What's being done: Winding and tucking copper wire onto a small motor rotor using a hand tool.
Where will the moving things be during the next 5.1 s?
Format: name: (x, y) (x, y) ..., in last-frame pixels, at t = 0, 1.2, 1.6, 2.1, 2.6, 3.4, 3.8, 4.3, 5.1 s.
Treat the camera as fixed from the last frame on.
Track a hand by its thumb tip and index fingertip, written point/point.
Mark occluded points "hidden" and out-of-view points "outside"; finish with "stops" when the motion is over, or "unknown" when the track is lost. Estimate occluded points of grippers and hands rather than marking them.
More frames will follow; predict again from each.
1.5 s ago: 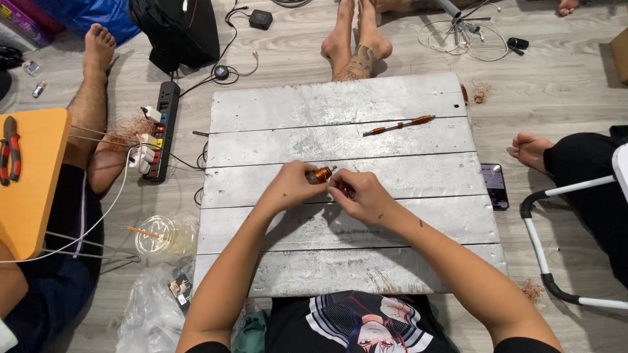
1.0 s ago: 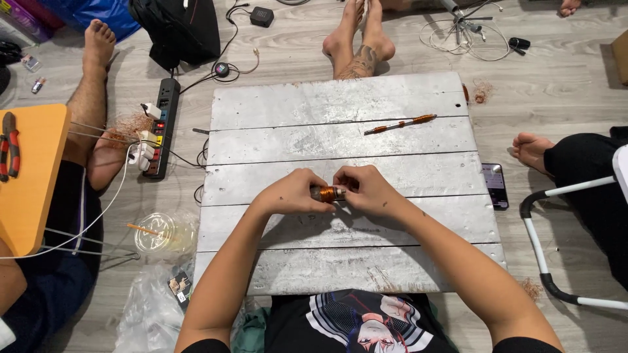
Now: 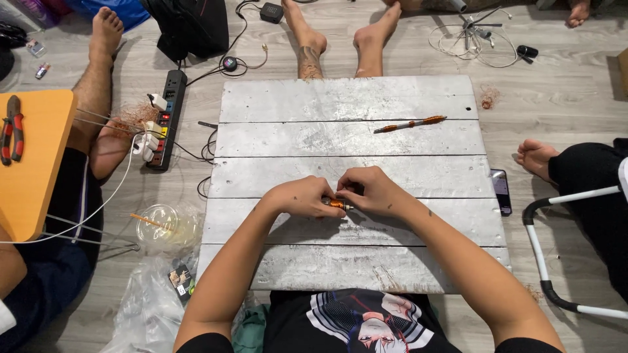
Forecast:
small copper-wound motor rotor: (336, 204) (343, 207) (333, 187) (332, 191) (332, 193) (332, 193) (325, 168) (321, 161) (321, 162)
left hand: (340, 214)/(327, 219) (351, 220)/(326, 222) (342, 198)/(324, 206) (343, 202)/(323, 211) (348, 207)/(320, 212) (347, 204)/(322, 209) (332, 180)/(321, 179) (330, 171)/(327, 175) (333, 172)/(329, 174)

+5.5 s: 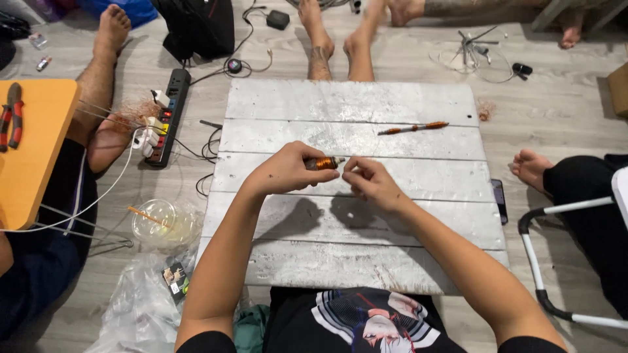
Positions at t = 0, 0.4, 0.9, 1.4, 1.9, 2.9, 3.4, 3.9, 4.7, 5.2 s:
small copper-wound motor rotor: (323, 164) (334, 190) (336, 186) (332, 170) (325, 159) (332, 169) (340, 186) (339, 187) (343, 197) (338, 167)
left hand: (332, 175)/(330, 174) (340, 205)/(324, 209) (344, 200)/(329, 203) (337, 182)/(326, 181) (338, 169)/(324, 172) (343, 179)/(334, 190) (348, 196)/(329, 205) (348, 200)/(326, 208) (350, 212)/(326, 216) (350, 175)/(333, 187)

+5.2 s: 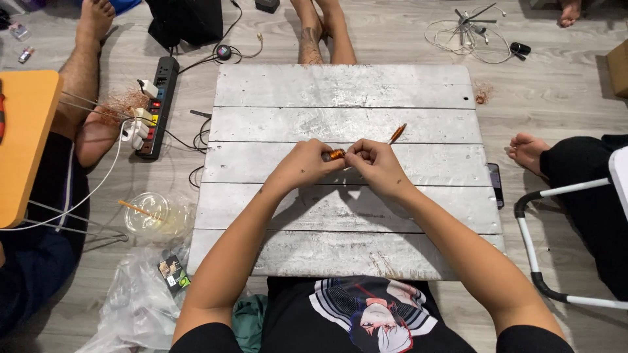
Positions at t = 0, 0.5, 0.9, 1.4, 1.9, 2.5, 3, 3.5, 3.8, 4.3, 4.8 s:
small copper-wound motor rotor: (334, 155) (328, 147) (332, 151) (323, 165) (321, 154) (320, 152) (317, 146) (324, 142) (324, 147) (333, 149) (343, 191)
left hand: (345, 163)/(328, 176) (340, 155)/(330, 165) (344, 157)/(336, 167) (331, 173)/(318, 180) (329, 162)/(317, 169) (330, 161)/(316, 169) (328, 148)/(316, 156) (336, 148)/(331, 159) (335, 151)/(328, 161) (346, 163)/(338, 173) (351, 201)/(326, 206)
right hand: (346, 158)/(344, 162) (347, 156)/(343, 159) (346, 159)/(343, 159) (341, 165)/(340, 160) (341, 152)/(343, 151) (342, 150)/(343, 149) (343, 152)/(340, 148) (348, 148)/(339, 146) (348, 150)/(342, 149) (342, 152)/(347, 159) (339, 154)/(335, 146)

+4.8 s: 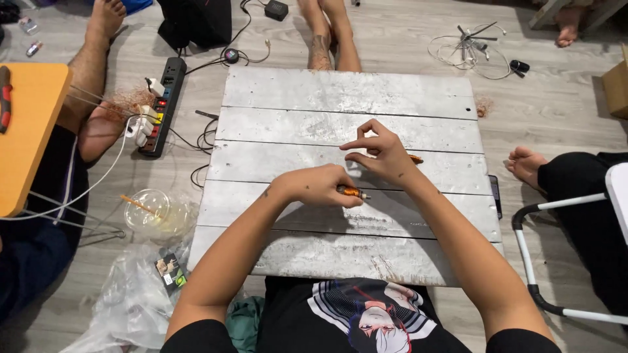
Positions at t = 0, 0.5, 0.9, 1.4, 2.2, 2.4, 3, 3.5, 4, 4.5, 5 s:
small copper-wound motor rotor: (349, 191) (339, 174) (328, 140) (319, 137) (320, 139) (325, 143) (339, 158) (331, 137) (347, 158) (335, 150) (329, 142)
left hand: (357, 202)/(332, 205) (348, 182)/(325, 189) (339, 145)/(330, 157) (329, 141)/(327, 144) (331, 145)/(328, 144) (336, 149)/(332, 149) (346, 168)/(330, 154) (342, 141)/(326, 138) (351, 166)/(341, 153) (343, 162)/(323, 153) (341, 149)/(328, 157)
right hand: (346, 156)/(342, 147) (358, 155)/(361, 160) (351, 156)/(345, 150) (346, 151)/(342, 151) (361, 141)/(352, 138) (359, 147)/(361, 112) (349, 168)/(343, 127) (351, 149)/(347, 138) (364, 137)/(360, 135) (349, 155)/(349, 153) (353, 160)/(348, 156)

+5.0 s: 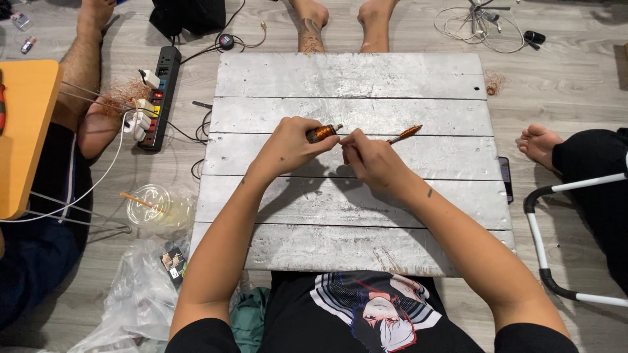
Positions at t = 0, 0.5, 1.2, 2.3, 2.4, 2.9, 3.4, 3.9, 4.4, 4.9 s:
small copper-wound motor rotor: (322, 132) (338, 167) (325, 147) (317, 127) (315, 125) (294, 107) (229, 82) (183, 72) (216, 77) (351, 135)
orange and silver pen-shaped hand tool: (391, 141) (391, 141) (391, 141) (391, 141) (370, 142) (378, 130) (397, 118) (387, 132) (375, 142) (407, 130)
left hand: (334, 139)/(321, 148) (345, 176)/(334, 182) (340, 154)/(328, 170) (332, 131)/(321, 146) (329, 130)/(319, 146) (312, 107)/(302, 125) (240, 73)/(246, 87) (189, 60)/(206, 75) (238, 66)/(241, 83) (366, 149)/(350, 124)
right hand: (347, 150)/(342, 145) (352, 153)/(350, 150) (346, 153)/(344, 152) (347, 150)/(338, 136) (350, 151)/(343, 126) (367, 134)/(362, 129) (391, 120)/(388, 117) (382, 142)/(384, 137) (373, 150)/(367, 147) (373, 140)/(365, 134)

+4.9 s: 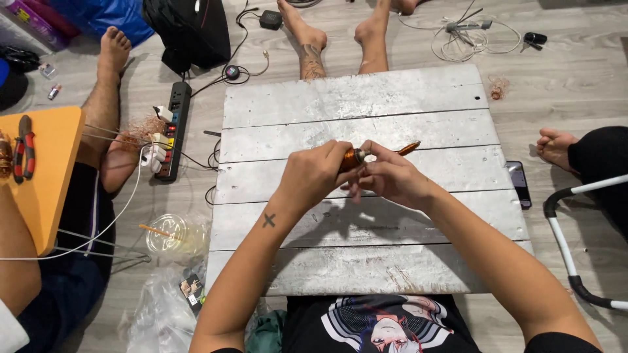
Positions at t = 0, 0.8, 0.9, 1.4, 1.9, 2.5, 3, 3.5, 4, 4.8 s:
small copper-wound motor rotor: (348, 159) (344, 173) (349, 182) (346, 181) (324, 157) (341, 194) (330, 173) (333, 177) (342, 201) (325, 164)
left hand: (364, 171)/(347, 148) (352, 181)/(347, 158) (359, 191)/(354, 166) (355, 191)/(341, 162) (333, 161)/(318, 146) (346, 202)/(337, 182) (340, 183)/(326, 166) (342, 184)/(334, 164) (349, 212)/(337, 191) (337, 171)/(329, 174)
right hand: (369, 163)/(362, 157) (361, 176)/(358, 180) (362, 177)/(357, 178) (358, 181)/(358, 180) (347, 179)/(344, 178) (350, 182)/(350, 179) (345, 185)/(343, 183) (351, 186)/(348, 184) (347, 188)/(347, 184) (347, 183)/(348, 181)

